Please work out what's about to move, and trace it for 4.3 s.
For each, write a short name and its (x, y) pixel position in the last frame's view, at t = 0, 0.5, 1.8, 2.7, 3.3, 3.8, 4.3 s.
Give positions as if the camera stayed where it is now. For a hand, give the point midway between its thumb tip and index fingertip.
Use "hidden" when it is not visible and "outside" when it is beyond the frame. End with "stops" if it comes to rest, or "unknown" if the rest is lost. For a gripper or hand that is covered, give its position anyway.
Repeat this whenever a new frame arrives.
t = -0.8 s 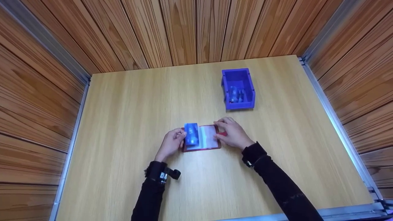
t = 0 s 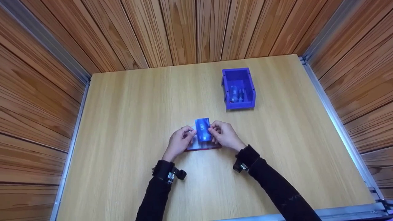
blue card: (203, 130) (222, 108) (237, 91) (235, 94) stops
right hand: (212, 131) (230, 111) (249, 92) (245, 98) (224, 114) (216, 137) (214, 137)

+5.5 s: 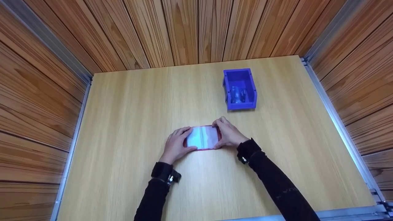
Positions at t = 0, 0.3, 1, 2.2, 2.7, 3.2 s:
right hand: (216, 138) (216, 138) (216, 137) (203, 135) (202, 139) (205, 139)

